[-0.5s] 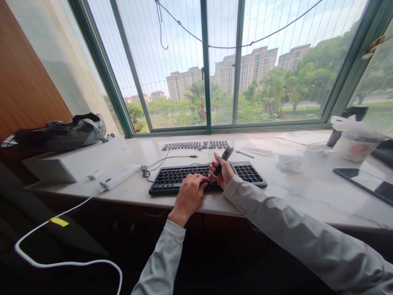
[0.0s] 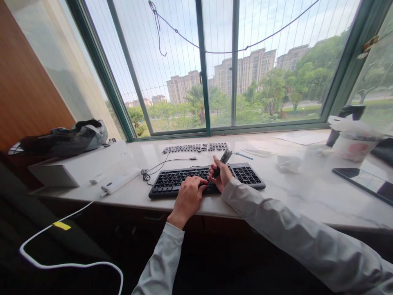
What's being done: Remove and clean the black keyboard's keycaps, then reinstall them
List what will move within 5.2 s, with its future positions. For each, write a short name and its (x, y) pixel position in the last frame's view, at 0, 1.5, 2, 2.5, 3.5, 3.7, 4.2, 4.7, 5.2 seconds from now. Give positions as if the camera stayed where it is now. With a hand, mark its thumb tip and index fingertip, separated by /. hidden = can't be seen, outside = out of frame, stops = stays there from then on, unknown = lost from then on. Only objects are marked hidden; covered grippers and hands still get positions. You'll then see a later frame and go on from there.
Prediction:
dark keycap puller tool: (221, 164) (215, 166) (217, 168) (215, 160) (214, 181) (212, 182) (210, 179) (217, 163) (215, 166)
small black keycap: hidden hidden (201, 183) (197, 180) (193, 174) (188, 149) hidden hidden hidden
left hand: (205, 185)/(208, 185) (206, 187)/(207, 185) (206, 187)/(206, 183) (200, 181)/(200, 176) (196, 174)/(195, 172) (190, 152)/(190, 149) (193, 152)/(192, 151) stops
right hand: (213, 154)/(215, 168) (203, 161)/(212, 173) (202, 167)/(213, 178) (204, 165)/(216, 167) (212, 174)/(213, 174) (210, 175)/(212, 176) (212, 171)/(214, 171) (223, 161)/(225, 163) (223, 165)/(223, 166)

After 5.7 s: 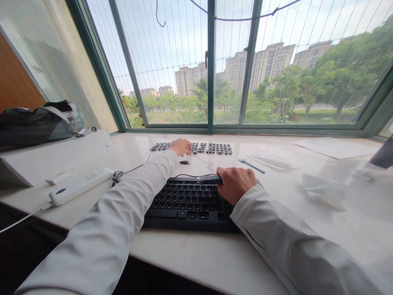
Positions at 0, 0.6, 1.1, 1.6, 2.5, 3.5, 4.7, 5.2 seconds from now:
dark keycap puller tool: (211, 179) (211, 179) (214, 179) (222, 176) (204, 181) (206, 182) (203, 175) (197, 177)
left hand: (191, 154)/(190, 150) (189, 150)/(190, 147) (187, 159)/(189, 158) (178, 219)/(182, 207) (182, 220)/(184, 211) stops
right hand: (222, 181)/(222, 180) (218, 173)/(221, 178) (214, 175)/(215, 176) (214, 176)/(214, 173) (187, 172)/(198, 187) (189, 172)/(198, 187) (187, 169)/(198, 183) (180, 170)/(192, 188)

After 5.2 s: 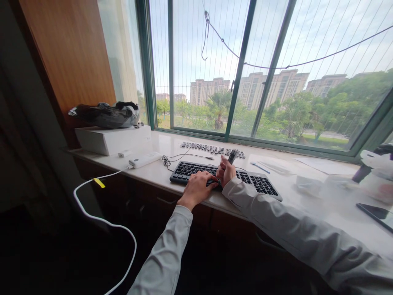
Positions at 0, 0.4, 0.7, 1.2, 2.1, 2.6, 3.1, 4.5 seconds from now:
dark keycap puller tool: (230, 161) (229, 167) (231, 168) (239, 159) (229, 178) stops
small black keycap: hidden hidden (216, 182) (214, 178) (211, 153) hidden hidden hidden
left hand: (218, 184)/(217, 182) (217, 185)/(217, 182) (217, 184)/(216, 180) (215, 182)/(216, 177) (212, 152)/(211, 155) (208, 151)/(208, 150) (209, 152)/(208, 150) (212, 148)/(210, 146)
right hand: (221, 155)/(225, 168) (218, 161)/(222, 175) (217, 164)/(223, 178) (223, 158)/(233, 168) (227, 173)/(230, 177) (228, 173)/(231, 178) stops

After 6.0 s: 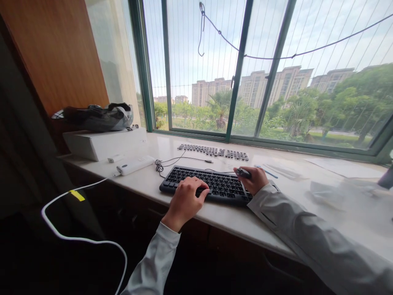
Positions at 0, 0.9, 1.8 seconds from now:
dark keycap puller tool: (244, 174) (227, 166) (229, 167)
right hand: (235, 171)/(240, 180) (215, 158)/(220, 172) (217, 163)/(220, 172)

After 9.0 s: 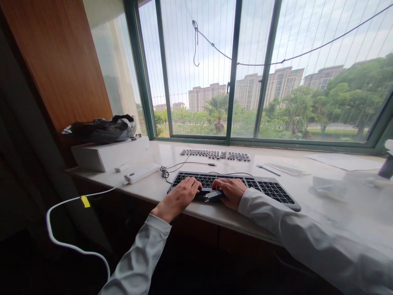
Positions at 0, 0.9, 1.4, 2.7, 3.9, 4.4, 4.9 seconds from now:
dark keycap puller tool: (215, 195) (214, 193) (216, 193) (213, 192) (211, 199) (217, 179) (218, 182)
black space bar keycap: (204, 191) (198, 190) (200, 191) (198, 190) (202, 191) (203, 179) (208, 176)
left hand: (198, 190)/(202, 190) (193, 188)/(197, 185) (195, 190)/(199, 187) (194, 189)/(199, 187) (196, 191)/(196, 192) (194, 192)/(195, 191) (191, 196)/(196, 193)
right hand: (222, 197)/(214, 189) (219, 193)/(215, 190) (218, 193)/(214, 190) (220, 194)/(215, 190) (216, 196)/(215, 196) (217, 183)/(217, 187) (224, 184)/(220, 181)

